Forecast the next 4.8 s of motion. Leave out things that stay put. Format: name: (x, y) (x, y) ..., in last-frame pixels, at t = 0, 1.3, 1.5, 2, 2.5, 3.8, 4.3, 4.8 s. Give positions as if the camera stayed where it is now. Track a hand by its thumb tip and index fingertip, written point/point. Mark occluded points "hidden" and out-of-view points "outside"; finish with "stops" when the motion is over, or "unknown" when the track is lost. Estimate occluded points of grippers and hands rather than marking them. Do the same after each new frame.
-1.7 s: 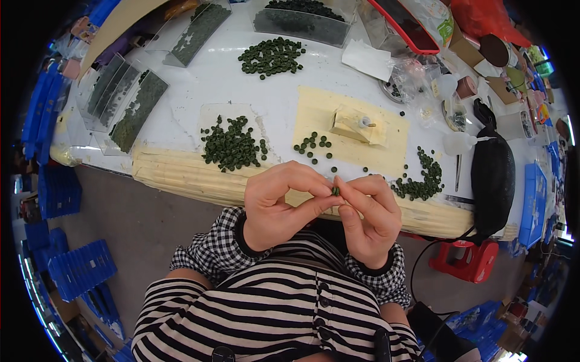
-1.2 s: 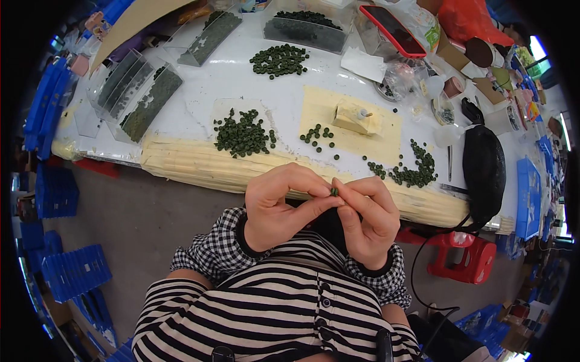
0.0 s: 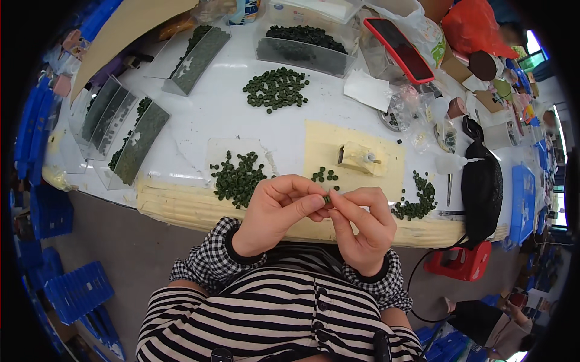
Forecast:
small dark green button: (326, 199) (335, 226) (305, 196) (305, 182) stops
left hand: (314, 201)/(323, 194) (322, 227)/(332, 218) (301, 201)/(305, 192) (287, 187)/(292, 176) outside (272, 190)/(269, 184) (265, 184)/(262, 180) (261, 182)/(267, 173)
right hand: (330, 210)/(332, 193) (351, 241)/(357, 232) (362, 229)/(367, 220) (368, 204)/(372, 198) (372, 200)/(376, 198) (375, 200)/(380, 199) (365, 206)/(372, 204) (356, 205)/(359, 199)

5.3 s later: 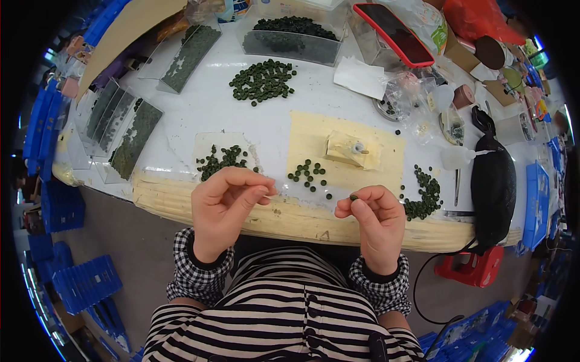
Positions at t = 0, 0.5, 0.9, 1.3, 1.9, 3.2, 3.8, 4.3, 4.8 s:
small dark green cap: (353, 197) (342, 199) (333, 201) (330, 202) (332, 202) hidden hidden hidden hidden
left hand: (264, 191)/(264, 179) (308, 197)/(323, 185) (314, 208)/(322, 194) (315, 213)/(321, 198) (318, 213)/(324, 199) (316, 210)/(324, 195) (315, 209)/(322, 198) stops
right hand: (354, 205)/(352, 195) (340, 208)/(346, 199) (334, 207)/(340, 200) (333, 208)/(337, 201) (334, 208)/(338, 199) (330, 217)/(332, 200) (327, 219)/(327, 202) stops

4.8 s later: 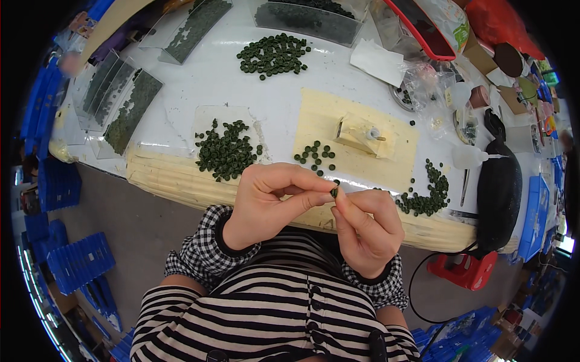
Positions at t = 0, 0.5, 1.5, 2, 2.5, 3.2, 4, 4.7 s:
small dark green button: (333, 192) (333, 194) (326, 184) (326, 186) (327, 186) (328, 186) (318, 179) (306, 178)
thin glue applicator needle: (381, 138) (381, 138) (381, 138) (394, 184) (364, 191) (391, 174) (380, 138) (380, 138)
right hand: (334, 207)/(337, 191) (332, 210)/(335, 193) (386, 151)/(394, 133) (397, 182)/(404, 175) (371, 191)/(377, 183) (400, 170)/(402, 166) (363, 175)/(367, 163) (379, 193)/(385, 190)

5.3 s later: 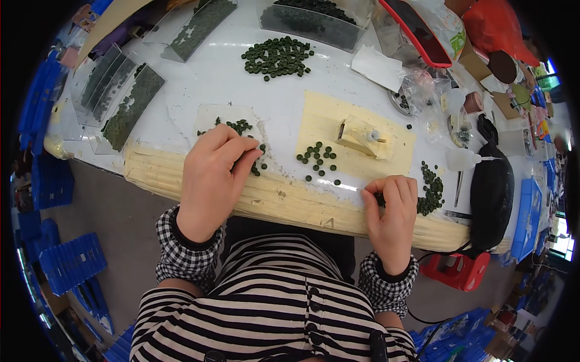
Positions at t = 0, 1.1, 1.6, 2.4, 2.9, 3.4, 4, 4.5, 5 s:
left hand: (253, 152)/(251, 145) (255, 141)/(255, 133) (285, 183)/(292, 164) (321, 206)/(333, 186) (325, 205)/(332, 190) (323, 201)/(333, 184) (319, 203)/(329, 191) stops
right hand: (370, 195)/(374, 191) (348, 204)/(349, 187) (364, 199)/(365, 188) (337, 204)/(347, 196) (339, 203)/(346, 194) (337, 210)/(339, 192) (334, 217)/(336, 199) stops

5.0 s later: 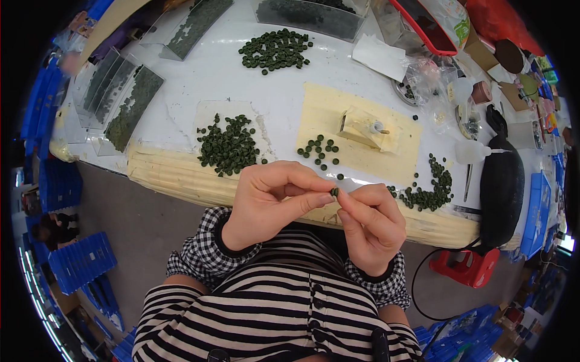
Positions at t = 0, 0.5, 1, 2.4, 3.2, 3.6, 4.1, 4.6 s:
small dark green button: (334, 192) (333, 197) (332, 198) (333, 198) (333, 194) (326, 179) (321, 175) (328, 184)
thin glue applicator needle: (384, 131) (384, 131) (384, 131) (384, 131) (384, 131) (384, 131) (394, 130) (361, 182)
left hand: (321, 200)/(330, 187) (322, 204)/(331, 193) (321, 205)/(330, 194) (321, 202)/(330, 192) (320, 198)/(332, 188) (316, 185)/(326, 172) (306, 177)/(321, 170) (312, 182)/(332, 181)
right hand: (335, 209)/(338, 191) (333, 213)/(334, 198) (333, 214)/(333, 199) (333, 213)/(334, 198) (334, 209)/(333, 194) (360, 192)/(370, 169) (398, 136)/(406, 128) (365, 175)/(372, 173)

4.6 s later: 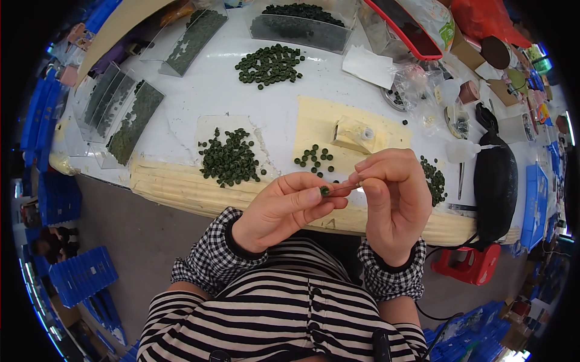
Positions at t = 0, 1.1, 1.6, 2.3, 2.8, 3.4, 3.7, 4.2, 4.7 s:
small dark green button: (324, 190) (318, 180) (320, 185) (325, 189) (324, 190) (323, 187) (306, 194) (309, 174) (309, 174)
thin glue applicator needle: (354, 185) (379, 133) (376, 137) stops
left hand: (309, 189)/(328, 187) (310, 187)/(318, 174) (309, 192)/(315, 180) (314, 197)/(321, 182) (314, 197)/(321, 182) (312, 194)/(319, 182) (296, 195)/(302, 187) outside outside
right hand: (357, 178)/(364, 176) (386, 132)/(394, 133) (343, 196)/(345, 175) (330, 210)/(331, 189) (328, 211)/(328, 190) (331, 209)/(329, 188) (379, 192)/(383, 181) (375, 193)/(379, 188) (380, 192)/(385, 190)

